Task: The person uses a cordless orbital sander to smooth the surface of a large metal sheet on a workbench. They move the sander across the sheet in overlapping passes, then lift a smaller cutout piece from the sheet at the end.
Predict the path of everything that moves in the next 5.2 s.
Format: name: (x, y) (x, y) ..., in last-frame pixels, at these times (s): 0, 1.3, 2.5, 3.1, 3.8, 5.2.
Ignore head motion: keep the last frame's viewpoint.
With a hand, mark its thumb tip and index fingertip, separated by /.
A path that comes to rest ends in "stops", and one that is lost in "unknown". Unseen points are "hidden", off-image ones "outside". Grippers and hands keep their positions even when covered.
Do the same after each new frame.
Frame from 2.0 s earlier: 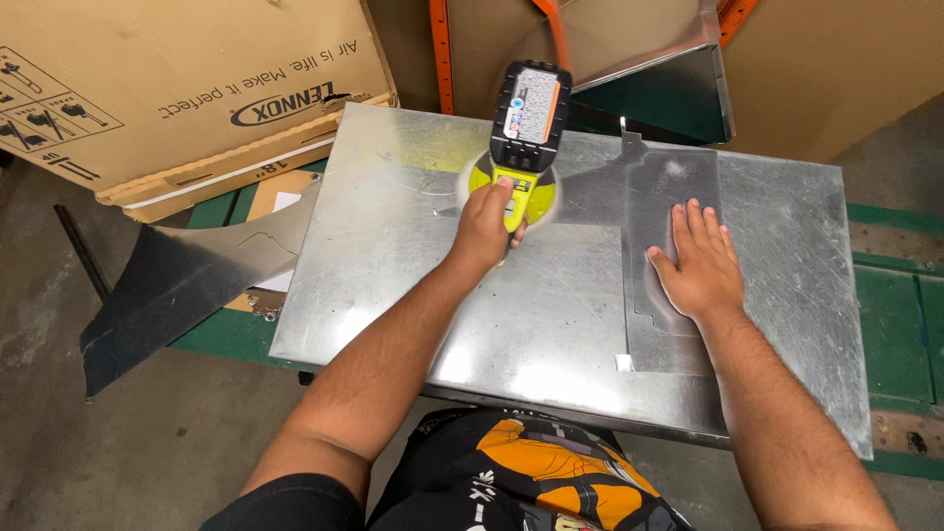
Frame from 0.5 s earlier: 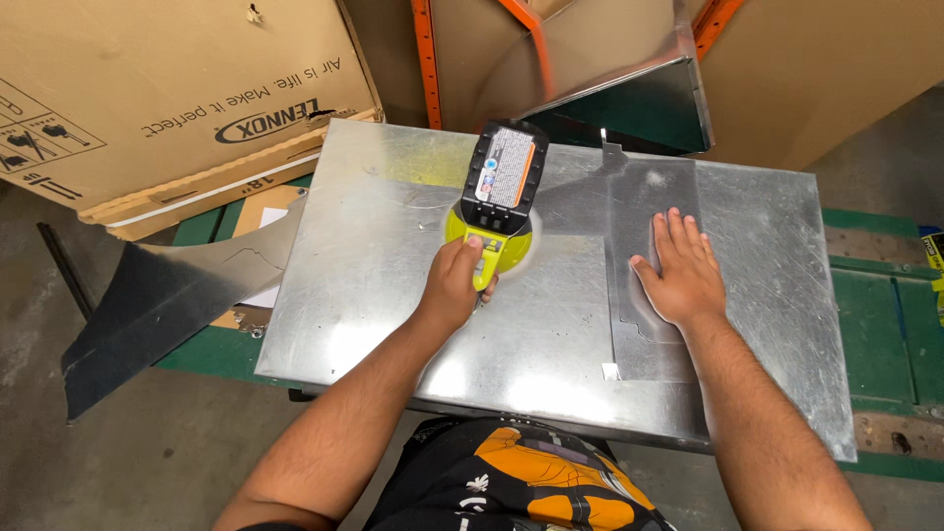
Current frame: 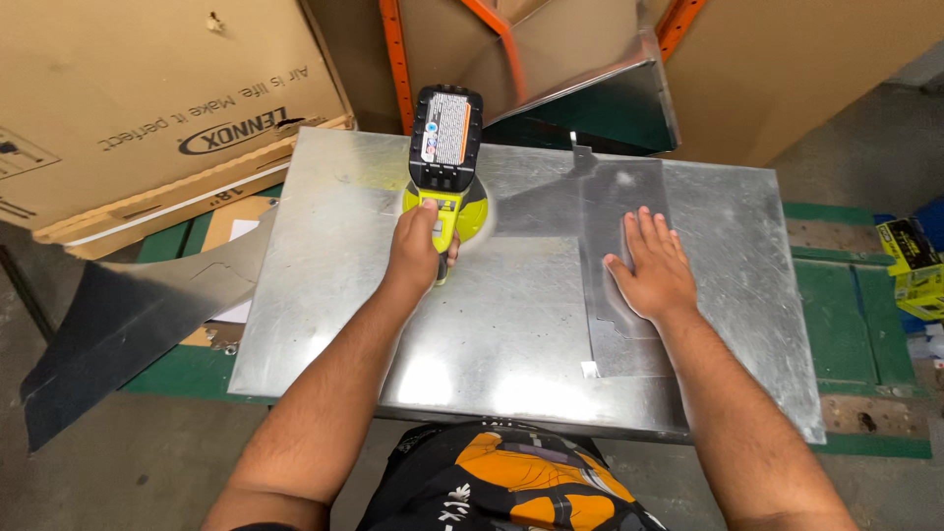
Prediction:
lime green and black cordless orbital sander: (444, 177) (567, 163) (629, 149) (654, 137) (640, 157) (669, 139)
left hand: (436, 200)/(459, 235) (556, 180)/(566, 217) (612, 165)/(617, 202) (646, 143)/(648, 184) (623, 177)/(630, 215) (658, 144)/(657, 186)
right hand: (607, 259)/(630, 218) (607, 260)/(650, 214) (623, 265)/(644, 275) (622, 264)/(641, 282) (613, 281)/(640, 297) (617, 278)/(636, 293)

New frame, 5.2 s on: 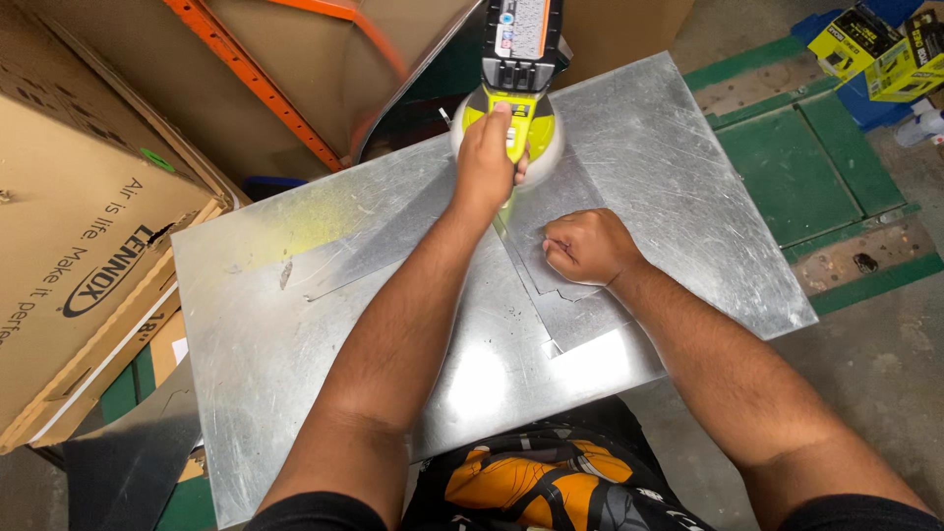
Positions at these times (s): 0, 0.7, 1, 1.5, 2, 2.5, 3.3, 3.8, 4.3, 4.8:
lime green and black cordless orbital sander: (512, 93) (414, 148) (451, 121) (492, 85) (412, 182) (303, 231) (358, 207) (391, 120) (386, 182) (431, 150)
left hand: (503, 105)/(526, 146) (396, 162)/(429, 200) (437, 130)/(466, 173) (478, 102)/(502, 144) (398, 206)/(433, 238) (287, 258)/(336, 282) (349, 235)/(391, 259) (389, 144)/(426, 175) (379, 211)/(417, 240) (431, 173)/(462, 200)
right hand: (543, 244)/(567, 251) (545, 243)/(566, 249) (545, 241)/(567, 248) (544, 243)/(567, 249) (545, 241)/(568, 247) (535, 243)/(554, 239) (510, 244)/(507, 189) (510, 245)/(509, 187) (509, 242)/(509, 185) (510, 260)/(517, 200)

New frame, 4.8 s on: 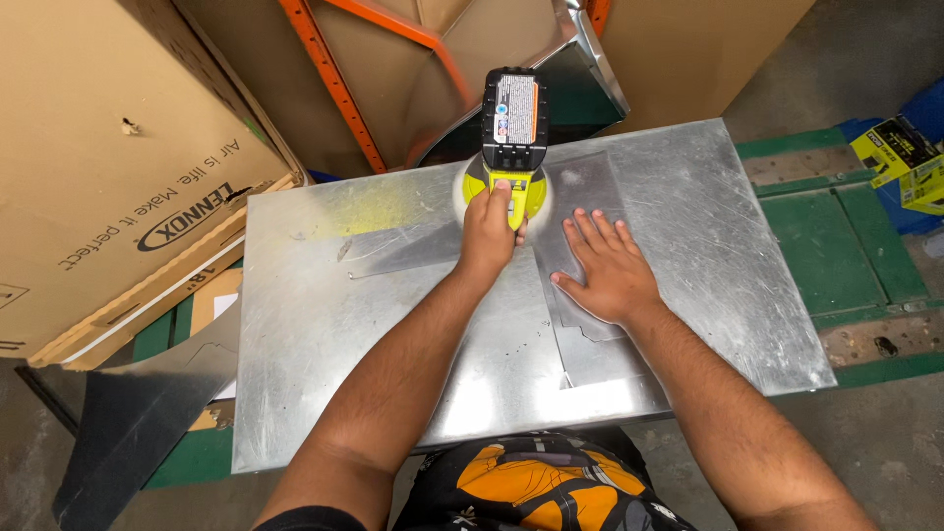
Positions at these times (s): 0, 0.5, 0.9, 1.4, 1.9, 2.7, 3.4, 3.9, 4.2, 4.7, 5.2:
lime green and black cordless orbital sander: (509, 161) (505, 180) (493, 207) (492, 155) (438, 217) (350, 253) (304, 286) (233, 276) (214, 287) (230, 278) (235, 280)
left hand: (505, 180)/(525, 210) (495, 202)/(516, 234) (488, 227)/(512, 257) (486, 170)/(510, 204) (435, 238)/(461, 263) (351, 301)/(388, 289) (308, 320)/(334, 322) (223, 321)/(269, 315) (204, 328)/(252, 320) (209, 310)/(261, 309) (232, 315)/(259, 299)

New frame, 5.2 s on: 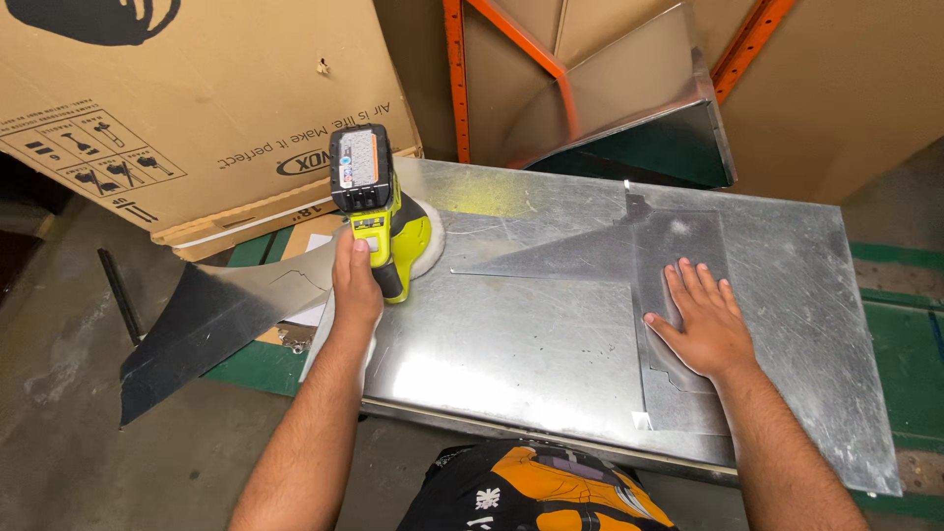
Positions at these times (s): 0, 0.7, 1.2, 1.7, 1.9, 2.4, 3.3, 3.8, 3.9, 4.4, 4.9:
L-shaped sheet metal cutout with a tapered point: (649, 267) (649, 267) (649, 267) (653, 270) (656, 269) (675, 260) (672, 252) (716, 196) (720, 183) (731, 197) (727, 216)
left hand: (359, 240)/(377, 237) (518, 290)/(510, 229) (537, 264)/(507, 233) (517, 258)/(498, 238) (517, 254)/(499, 241) (539, 237)/(525, 232) (554, 245)/(541, 241) (549, 291)/(540, 282) (553, 300)/(547, 287) (611, 308)/(623, 270) (644, 333)/(643, 297)

